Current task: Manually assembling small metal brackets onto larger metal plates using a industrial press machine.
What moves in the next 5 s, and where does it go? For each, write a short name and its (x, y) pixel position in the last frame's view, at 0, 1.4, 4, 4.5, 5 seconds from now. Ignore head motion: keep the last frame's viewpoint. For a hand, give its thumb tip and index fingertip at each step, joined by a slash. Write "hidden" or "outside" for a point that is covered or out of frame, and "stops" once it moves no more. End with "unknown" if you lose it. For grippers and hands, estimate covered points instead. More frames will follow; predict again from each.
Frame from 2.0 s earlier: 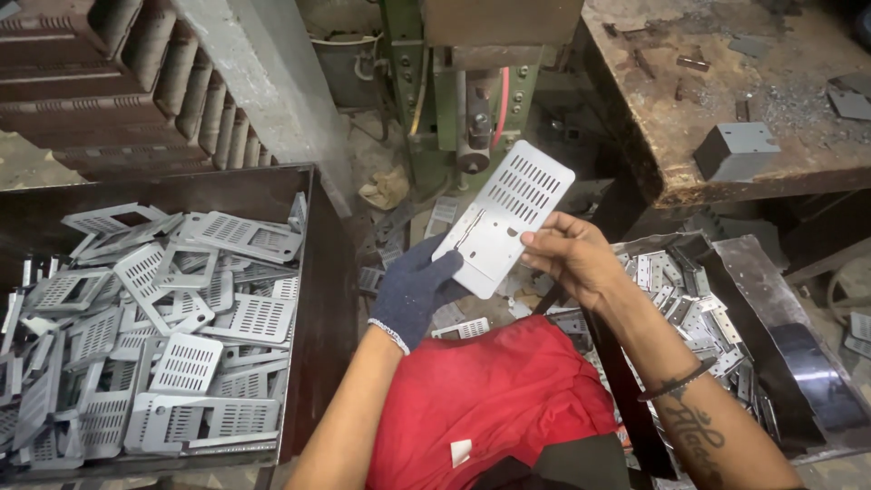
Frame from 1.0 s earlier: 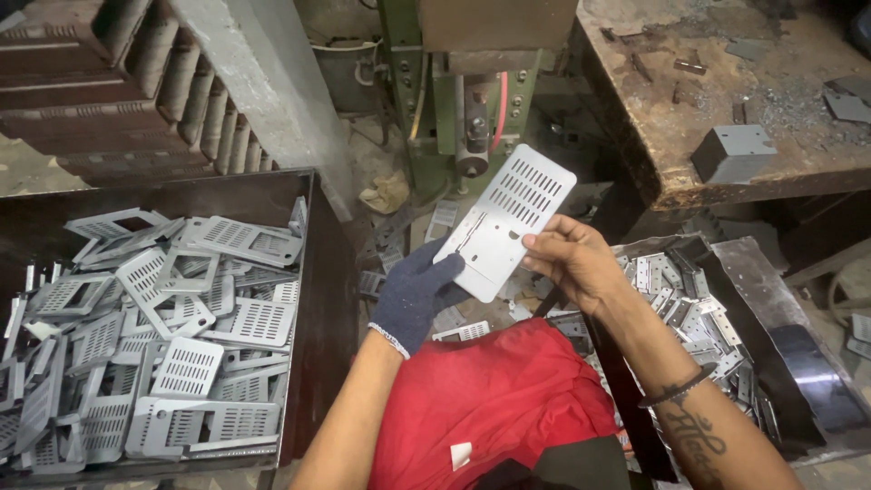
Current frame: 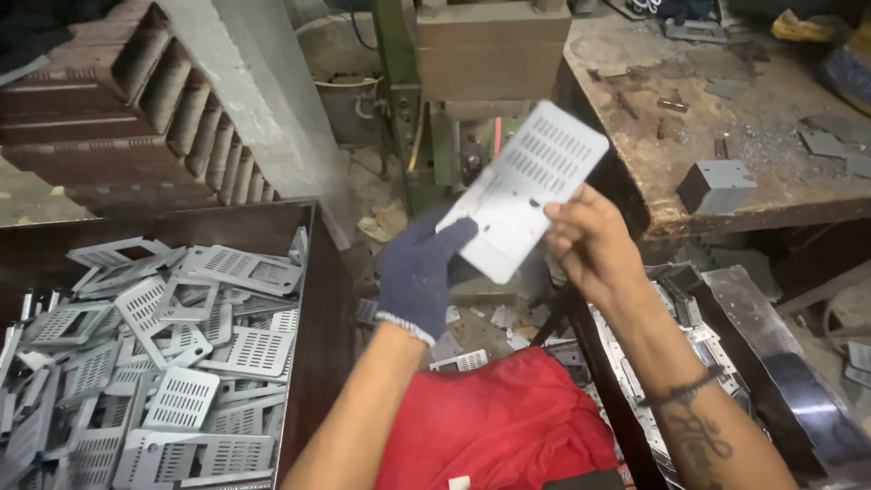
slotted metal plate with square flap: (521, 192) (504, 162) hidden hidden hidden
slotted metal plate with window: hidden hidden (227, 300) (220, 315) (247, 283)
left hand: (463, 227)/(471, 210) (450, 174)/(453, 160) (263, 303)/(203, 295) (184, 323)/(196, 304) (243, 306)/(238, 278)
right hand: (552, 210)/(550, 191) (533, 151)/(540, 147) unknown

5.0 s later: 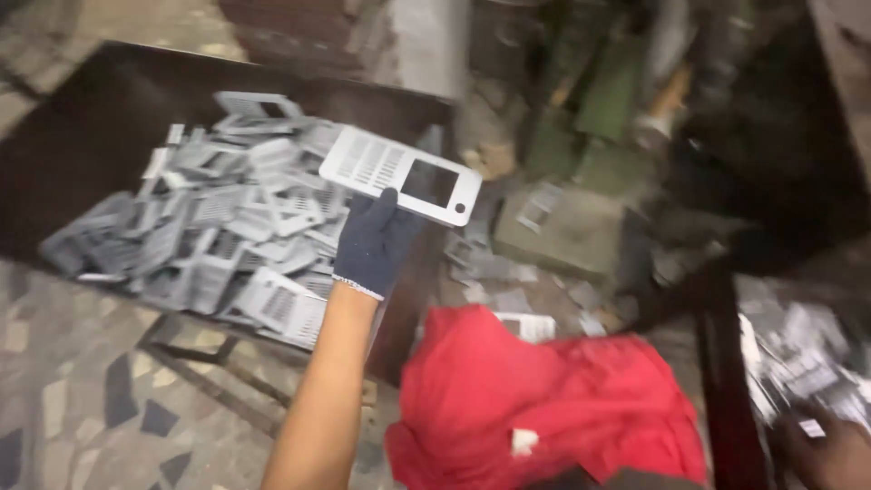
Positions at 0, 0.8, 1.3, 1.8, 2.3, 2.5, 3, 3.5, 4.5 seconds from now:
slotted metal plate with window: (401, 176) (562, 344) (551, 336) (563, 341) (571, 348) (563, 340) (539, 320) stops
small metal hinge bracket: hidden hidden (837, 429) (586, 360) (576, 383) (573, 375) (552, 345) stops
red cloth: (544, 402) (544, 402) (544, 402) (544, 402) (544, 402) (544, 402) (544, 402) (548, 434) (570, 443)
left hand: (393, 195)/(394, 168) (550, 363)/(553, 332) (541, 357)/(546, 334) (556, 370)/(564, 348) (560, 377)/(568, 357) (550, 367)/(554, 349) (527, 343)/(527, 320) stops
right hand: (778, 409)/(785, 406) (775, 450)/(763, 426) (816, 436)/(804, 427) (596, 375)/(597, 362) (582, 397)/(581, 382) (589, 391)/(596, 371) (598, 454)/(629, 409) outside (709, 425)/(726, 432)

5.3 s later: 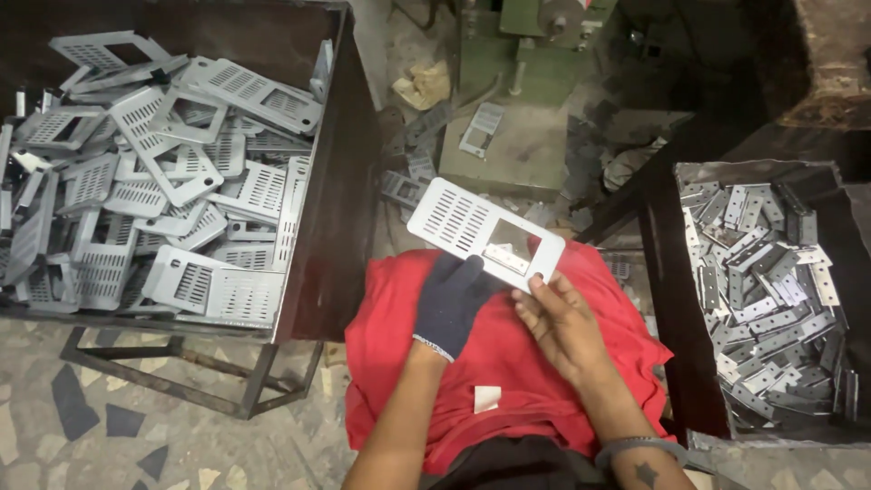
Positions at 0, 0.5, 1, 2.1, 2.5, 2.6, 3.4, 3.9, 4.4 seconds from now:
slotted metal plate with window: (486, 234) (489, 233) (489, 234) (518, 152) outside outside outside outside outside
small metal hinge bracket: (506, 259) (507, 259) (509, 260) (547, 184) outside outside outside outside outside
left hand: (477, 265)/(479, 248) (477, 264)/(480, 245) (478, 266)/(481, 246) (498, 190)/(498, 184) outside outside outside outside outside
right hand: (539, 283)/(536, 271) (541, 283)/(538, 269) (542, 285)/(537, 269) (608, 227)/(588, 208) outside outside outside outside outside

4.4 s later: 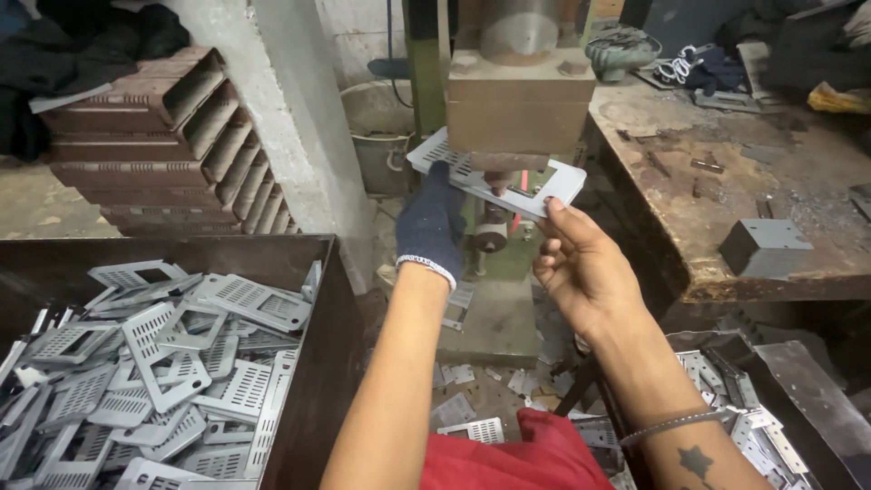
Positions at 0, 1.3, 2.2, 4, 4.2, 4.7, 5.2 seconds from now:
slotted metal plate with window: (495, 174) (514, 193) (496, 176) (485, 365) (505, 319) (535, 336) (550, 345)
small metal hinge bracket: (519, 193) (517, 205) (499, 188) (466, 386) (487, 333) (502, 347) (517, 362)
small square gray metal flap: (776, 234) (776, 234) (776, 234) (650, 257) (528, 343) (532, 359) (546, 377)
left hand: (440, 165)/(458, 175) (454, 165)/(472, 179) (444, 178)/(450, 156) (456, 478)/(449, 448) (478, 368)/(479, 349) (489, 378)/(501, 360) (507, 389)/(515, 371)
right hand: (557, 204)/(555, 210) (561, 229)/(573, 241) (532, 212)/(539, 221) (648, 290)/(700, 243) (531, 378)/(560, 310) (572, 340)/(571, 325) (577, 357)/(571, 345)

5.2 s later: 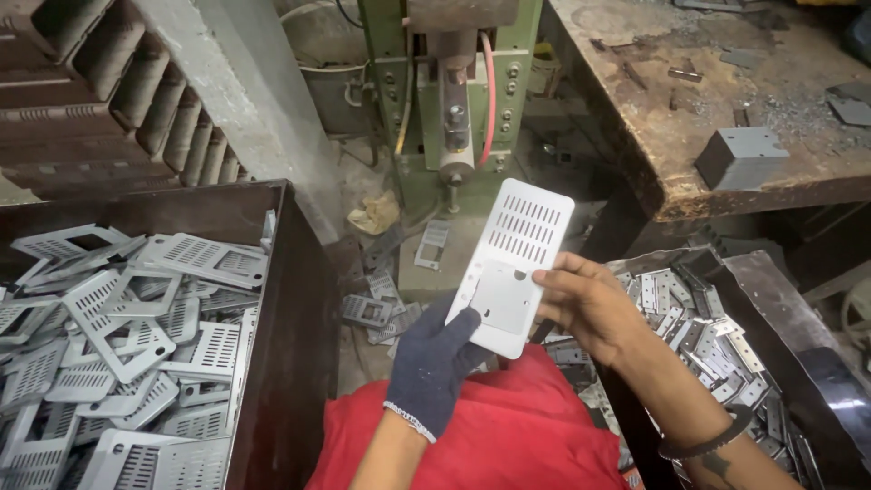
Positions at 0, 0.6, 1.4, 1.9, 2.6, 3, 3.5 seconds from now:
slotted metal plate with window: (510, 267) (511, 270) (511, 269) (516, 264) (478, 115) stops
small metal hinge bracket: (478, 287) (478, 285) (480, 283) (481, 277) (440, 119) (438, 124) hidden
small square gray metal flap: (505, 298) (504, 300) (505, 298) (509, 293) (468, 126) (470, 124) (474, 118)
left hand: (467, 314)/(475, 296) (466, 313)/(474, 296) (468, 311)/(477, 298) (468, 305)/(477, 289) (422, 141)/(428, 136) (419, 146)/(431, 146) (427, 137)/(437, 143)
right hand: (539, 276)/(533, 265) (548, 282)/(539, 273) (549, 280)/(538, 271) (552, 275)/(541, 264) (527, 114)/(522, 109) (527, 110)/(521, 108) (532, 101)/(527, 101)

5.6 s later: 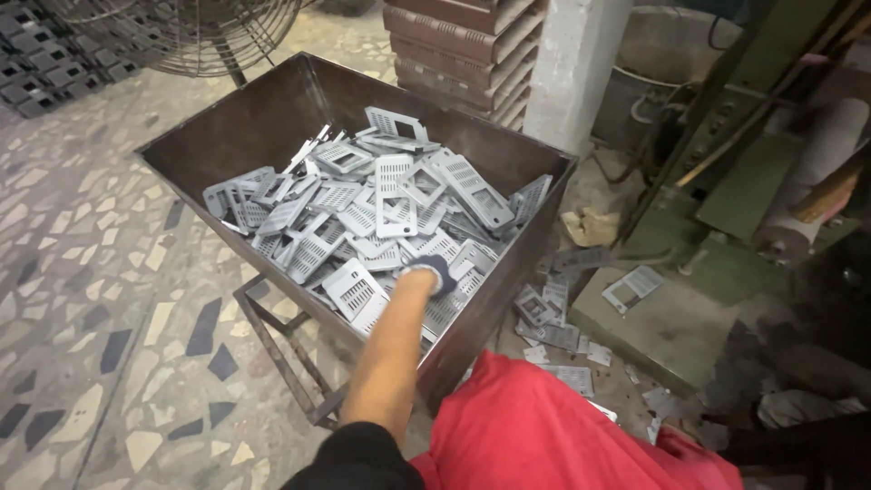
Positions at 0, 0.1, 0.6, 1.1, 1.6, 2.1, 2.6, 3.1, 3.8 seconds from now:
slotted metal plate with window: hidden hidden hidden (541, 207) (721, 381) (738, 367) (663, 436) (672, 456) (668, 447)
small metal hinge bracket: hidden hidden hidden hidden hidden hidden hidden outside (687, 484)
left hand: (451, 278)/(440, 265) (460, 280)/(449, 268) (470, 273)/(465, 263) (505, 222)/(516, 199) (671, 324)/(688, 305) (696, 390)/(705, 375) (637, 443)/(646, 424) (651, 478)/(660, 449) (647, 476)/(653, 452)
right hand: outside outside/(683, 11) (805, 372)/(764, 369) unknown

